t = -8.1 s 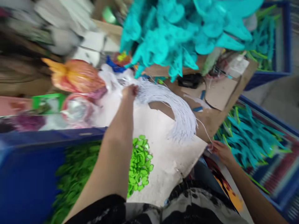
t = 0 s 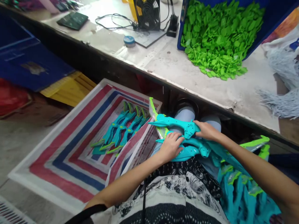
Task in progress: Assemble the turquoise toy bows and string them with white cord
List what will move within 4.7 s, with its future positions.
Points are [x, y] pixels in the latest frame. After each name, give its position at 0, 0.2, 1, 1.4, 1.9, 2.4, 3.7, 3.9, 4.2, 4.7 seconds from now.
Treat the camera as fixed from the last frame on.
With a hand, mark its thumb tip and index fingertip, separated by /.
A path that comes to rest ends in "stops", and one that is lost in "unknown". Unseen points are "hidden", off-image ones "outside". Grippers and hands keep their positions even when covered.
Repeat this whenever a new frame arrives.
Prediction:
turquoise toy bow: [189, 129] [192, 122] [198, 128] [196, 124] [205, 124] [201, 124] stops
turquoise toy bow: [213, 159] [214, 155] [212, 162] [204, 163] [202, 160] stops
left hand: [183, 147]/[185, 140] [184, 139]/[186, 134] [194, 141]/[194, 135] [186, 160]/[187, 150] [205, 125]/[201, 118] [203, 122]/[198, 116] [205, 119]/[201, 121] [208, 119]/[202, 121] [208, 123]/[203, 121] [207, 122]/[202, 119]
right hand: [196, 133]/[192, 121] [198, 126]/[195, 115] [202, 133]/[200, 122] [203, 127]/[200, 117] [216, 123]/[213, 117] [225, 79]/[222, 79] [205, 125]/[204, 126] [205, 123]/[205, 123] stops

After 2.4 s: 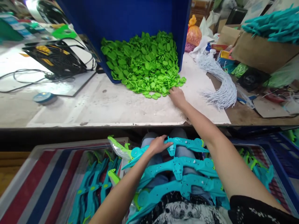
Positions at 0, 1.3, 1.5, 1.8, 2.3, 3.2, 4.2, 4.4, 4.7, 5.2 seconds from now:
small green plastic cap: hidden [178, 98] [178, 98] [178, 98] [178, 98] [178, 98] [178, 98] [178, 96] [176, 138] [171, 147]
left hand: [172, 143]/[167, 136] [172, 139]/[171, 141] [174, 138]/[171, 141] [175, 142]/[173, 140] [174, 142]/[172, 136] [174, 144]/[173, 136] [169, 152]/[170, 147] [170, 149]/[171, 139] [171, 149]/[173, 143] [171, 138]/[172, 140]
right hand: [171, 94]/[170, 93] [174, 147]/[174, 147] [173, 144]/[174, 143] [172, 145]/[174, 139] [173, 145]/[175, 141] [171, 150]/[173, 141] [182, 104]/[179, 102] [179, 96]/[178, 97] [177, 137]/[175, 136] [171, 146]/[174, 148]

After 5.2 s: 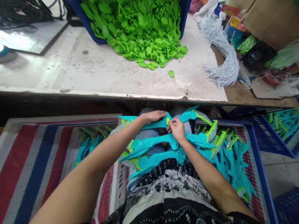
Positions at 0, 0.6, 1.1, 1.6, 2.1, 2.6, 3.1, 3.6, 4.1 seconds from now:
turquoise toy bow: [167, 121] [166, 120] [166, 121] [223, 80] [202, 121] [168, 123] [164, 123] [160, 123] [161, 122]
turquoise toy bow: [173, 141] [173, 141] [173, 141] [173, 141] [172, 150] [172, 145] stops
small green plastic cap: [168, 121] [167, 122] [167, 122] [184, 121] [208, 120] [170, 122] [167, 121] stops
single white cord: hidden hidden hidden hidden hidden hidden hidden [236, 118] [229, 118]
left hand: [168, 113]/[169, 116] [170, 116]/[167, 119] [169, 117]/[166, 117] [181, 131]/[179, 124] [172, 146]/[170, 137] [174, 123]/[174, 114] [172, 122]/[166, 119] [206, 132]/[206, 131] [215, 132]/[216, 132]
right hand: [168, 120]/[171, 122] [167, 120]/[170, 118] [167, 126]/[168, 115] [210, 93]/[216, 78] [190, 115]/[184, 115] [158, 133]/[157, 137] [225, 93]/[219, 91] [236, 148]/[231, 146] [221, 131]/[218, 132]

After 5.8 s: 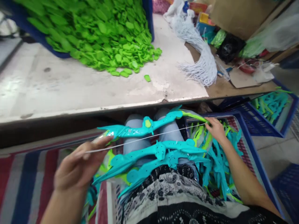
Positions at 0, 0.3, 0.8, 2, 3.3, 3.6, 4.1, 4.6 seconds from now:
turquoise toy bow: [148, 126] [146, 127] [148, 123] [152, 123] [128, 142] [129, 144] [129, 145] [135, 142]
small green plastic cap: [148, 124] [147, 124] hidden hidden hidden [128, 141] [128, 141] [134, 139]
single white cord: [147, 138] [169, 134] [149, 147] [127, 136] [123, 159] [115, 155] [65, 160] [57, 164]
right hand: [206, 124]/[204, 118] [153, 132]/[148, 126] [136, 131]/[128, 124] [140, 128]/[134, 124] [50, 149]/[58, 148] [44, 104]/[50, 105] [48, 154]/[52, 155] [45, 161]/[47, 165]

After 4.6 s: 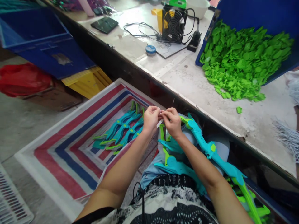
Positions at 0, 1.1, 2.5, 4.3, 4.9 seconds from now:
turquoise toy bow: [194, 165] [194, 165] [194, 165] [186, 162] hidden
single white cord: [163, 119] [167, 125] [173, 138] hidden hidden
left hand: [162, 108]/[158, 109] [166, 113]/[165, 114] [167, 122]/[166, 123] unknown
right hand: [162, 114]/[159, 115] [165, 112]/[160, 109] [167, 121]/[165, 123] [181, 146]/[180, 146] unknown

